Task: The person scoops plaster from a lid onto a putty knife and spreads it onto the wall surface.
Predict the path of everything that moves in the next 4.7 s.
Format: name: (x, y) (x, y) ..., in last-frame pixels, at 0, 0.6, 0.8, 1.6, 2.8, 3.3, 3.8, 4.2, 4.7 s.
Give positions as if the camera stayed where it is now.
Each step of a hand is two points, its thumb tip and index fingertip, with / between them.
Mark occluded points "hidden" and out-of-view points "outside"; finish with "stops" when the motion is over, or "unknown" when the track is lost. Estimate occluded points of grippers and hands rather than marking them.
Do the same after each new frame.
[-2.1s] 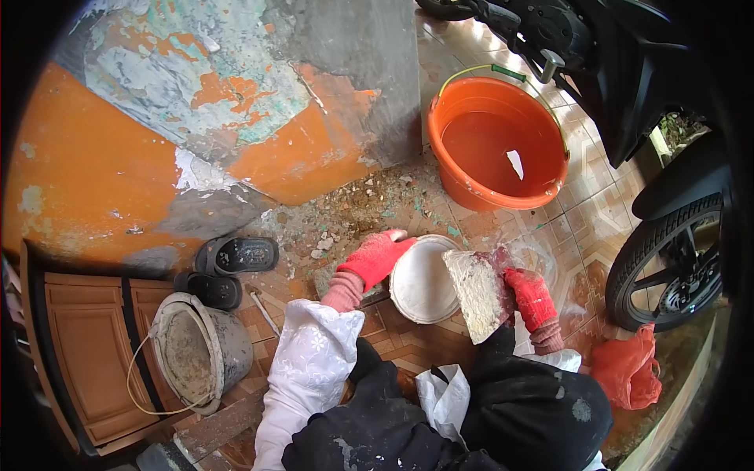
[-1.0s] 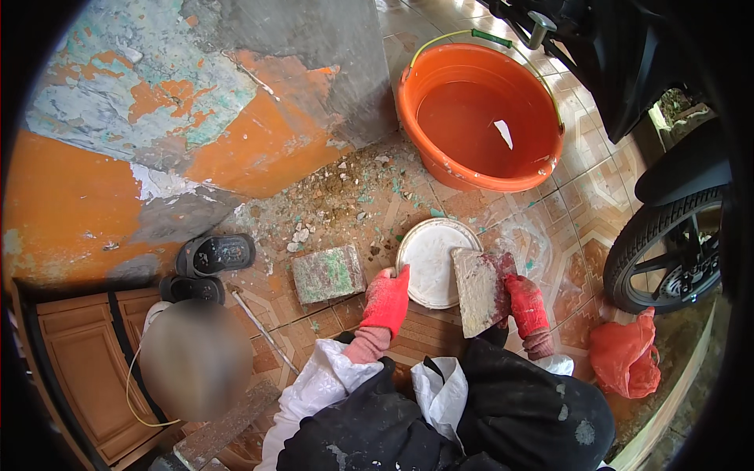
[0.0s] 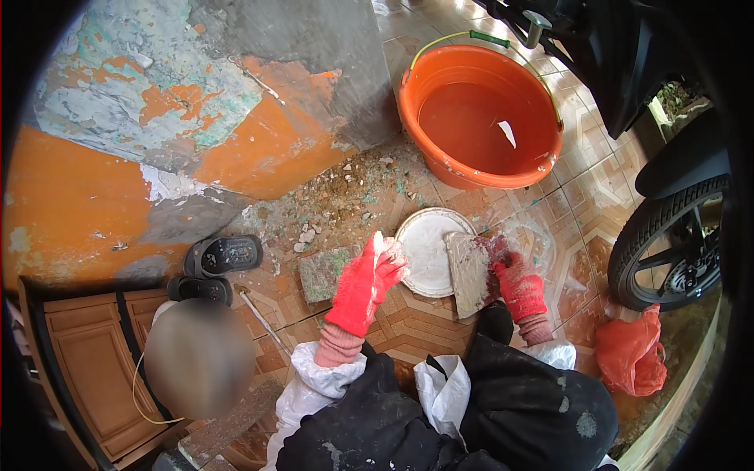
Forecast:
wide red putty knife: (475, 270) (494, 261) (494, 261) (494, 261) (494, 261) (494, 261) (494, 261) (494, 261) (476, 268)
left hand: (369, 243)/(383, 237) (432, 264)/(451, 274) (428, 267)/(453, 272) (435, 297)/(444, 286) (439, 307)/(444, 274) (427, 272)/(446, 258) (428, 290)/(437, 271) (421, 308)/(427, 280) (396, 278)/(400, 282)
right hand: (500, 261)/(508, 255) (455, 279)/(444, 267) (455, 282)/(446, 272) (440, 294)/(424, 282) (447, 279)/(447, 282) (443, 292)/(428, 289) (436, 290)/(436, 289) (427, 317)/(427, 316) (485, 286)/(505, 253)

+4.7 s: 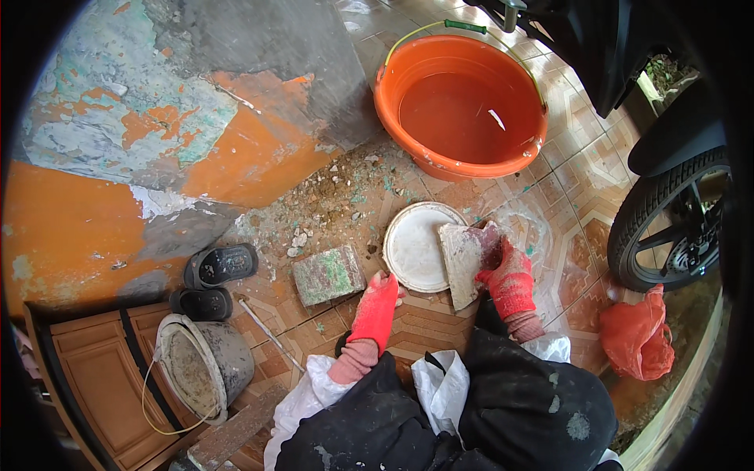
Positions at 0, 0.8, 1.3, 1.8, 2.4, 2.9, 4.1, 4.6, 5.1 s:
round white plaster lid: (425, 246) (431, 254) (426, 247) (416, 261) (417, 278) (408, 288) (415, 293) (408, 290) (423, 304)
wide red putty knife: (470, 260) (471, 267) (475, 263) (464, 267) (448, 275) (457, 274) (436, 299) (447, 286) (439, 299)
left hand: (391, 275)/(396, 279) (401, 269)/(401, 280) (396, 263)/(399, 271) (382, 273)/(382, 256) (380, 266)/(384, 253) (369, 256)/(376, 239) (390, 247)/(381, 253) (384, 237)/(379, 255) (404, 244)/(395, 258)
right hand: (484, 278)/(502, 243) (490, 255)/(492, 246) (498, 252)/(498, 255) (497, 240)/(499, 245) (478, 244)/(481, 245) (490, 241)/(489, 246) (465, 264)/(462, 264) (479, 253)/(475, 253) (466, 257)/(463, 260)

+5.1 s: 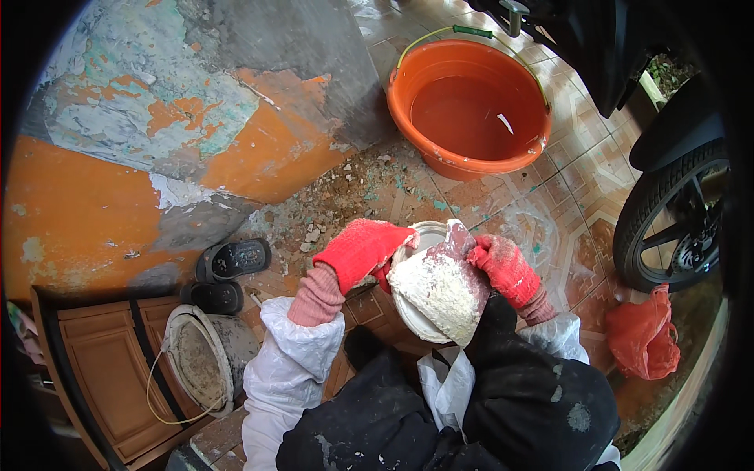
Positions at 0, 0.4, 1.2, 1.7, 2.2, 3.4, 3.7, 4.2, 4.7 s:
round white plaster lid: (431, 280) (411, 251) (402, 248) (358, 234) (358, 233) (379, 211) (377, 211) stops
wide red putty knife: (445, 284) (482, 262) (445, 277) (375, 142) hidden hidden outside outside outside
left hand: (413, 237)/(404, 251) (381, 232)/(377, 237) (359, 230)/(357, 243) (302, 238)/(316, 240) (298, 234)/(315, 239) (324, 220)/(332, 212) (318, 218)/(335, 210) (325, 222)/(332, 217) (317, 224)/(332, 219)
right hand: (471, 251)/(469, 255) (506, 240)/(502, 248) (470, 251)/(469, 258) (441, 162)/(405, 108) (164, 21)/(107, 29) outside/(120, 15) outside/(153, 12) (206, 13)/(162, 27) (176, 13)/(131, 34)

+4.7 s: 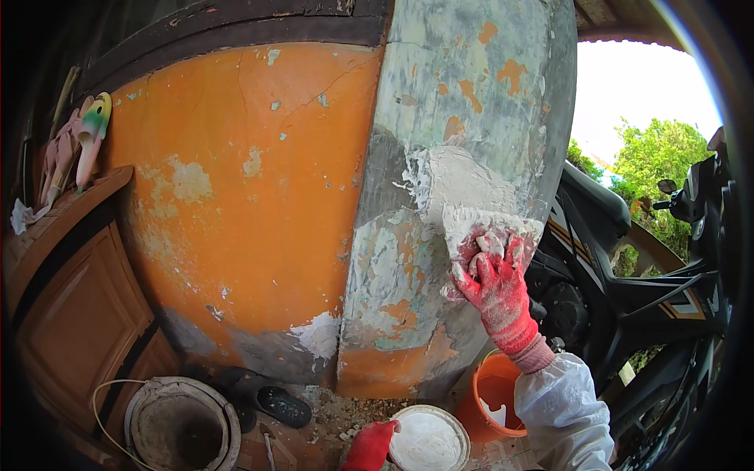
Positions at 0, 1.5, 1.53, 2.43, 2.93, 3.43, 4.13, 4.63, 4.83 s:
wide red putty knife: (489, 240) (477, 227) (473, 224) (545, 228) (495, 223) (502, 209) (523, 250) (495, 268) (508, 269)
right hand: (474, 283)/(454, 263) (509, 221)/(506, 218) (509, 221)/(507, 218) (572, 241)/(570, 229) (487, 265)/(477, 234) (501, 259)/(490, 221) (551, 267)/(546, 260) (512, 284)/(513, 280) (512, 284)/(513, 282)

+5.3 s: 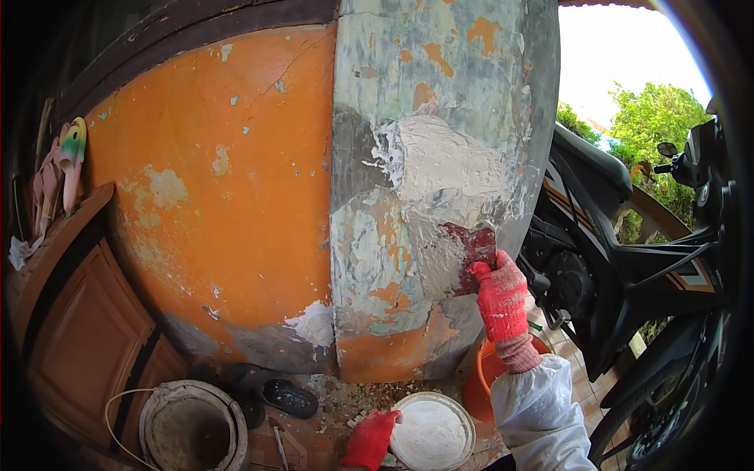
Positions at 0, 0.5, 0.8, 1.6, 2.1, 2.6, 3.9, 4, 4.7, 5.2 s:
round white plaster lid: (431, 431) (422, 433) (402, 421) (351, 421) (370, 422) (379, 419) (386, 417) stops
wide red putty knife: (452, 254) (464, 294) (456, 313) (493, 328) (491, 208) (491, 185) (458, 190) (449, 213) (451, 240) (485, 226)
left hand: (390, 422)/(391, 416) (388, 424)/(388, 427) (357, 416)/(363, 421) (313, 419)/(313, 422) (328, 423)/(327, 422) (335, 417)/(337, 411) (341, 415)/(342, 409) (337, 413)/(343, 409) (341, 417)/(343, 410) (342, 418)/(345, 410)
right hand: (482, 262)/(486, 257) (484, 298)/(484, 294) (482, 316)/(479, 316) (514, 351)/(511, 341) (482, 242)/(471, 204) (486, 228)/(477, 191) (443, 225)/(432, 193) (453, 244)/(439, 213) (452, 270)/(438, 240) (477, 256)/(468, 224)

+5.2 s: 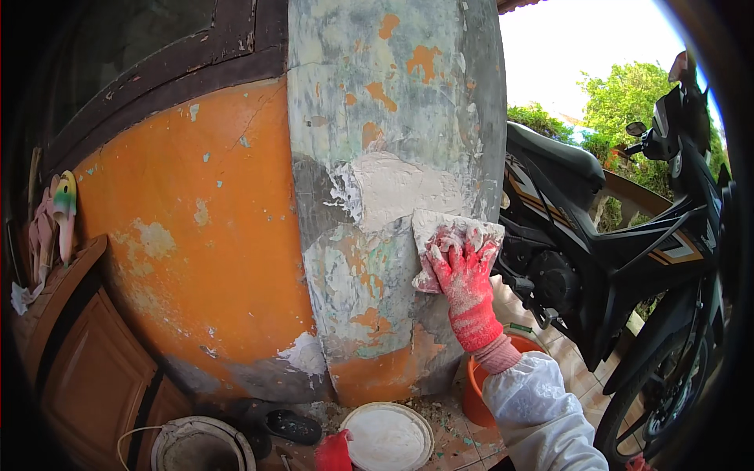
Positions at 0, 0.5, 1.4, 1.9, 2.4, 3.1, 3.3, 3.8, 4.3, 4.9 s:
round white plaster lid: (386, 438) (389, 439) (393, 437) (388, 438) (388, 438) (392, 438) (390, 434) (388, 417) (406, 419) (408, 424)
wide red putty knife: (454, 243) (444, 243) (437, 199) (438, 196) (432, 214) (458, 263) (464, 295) (474, 340) (477, 369) (468, 392)
left hand: (344, 440)/(347, 433) (345, 440)/(349, 434) (342, 439)/(344, 433) (340, 438)/(345, 433) (345, 440)/(348, 433) (345, 437)/(348, 432) (337, 436)/(342, 429) (332, 426)/(342, 425) (353, 429)/(359, 427) (356, 432)/(362, 431)
right hand: (451, 272)/(436, 243) (440, 270)/(429, 242) (449, 247)/(424, 204) (440, 244)/(422, 207) (436, 254)/(414, 222) (465, 314)/(453, 286) (481, 328)/(476, 317) (489, 371)/(487, 358) (485, 401)/(485, 385) (484, 411)/(474, 393)

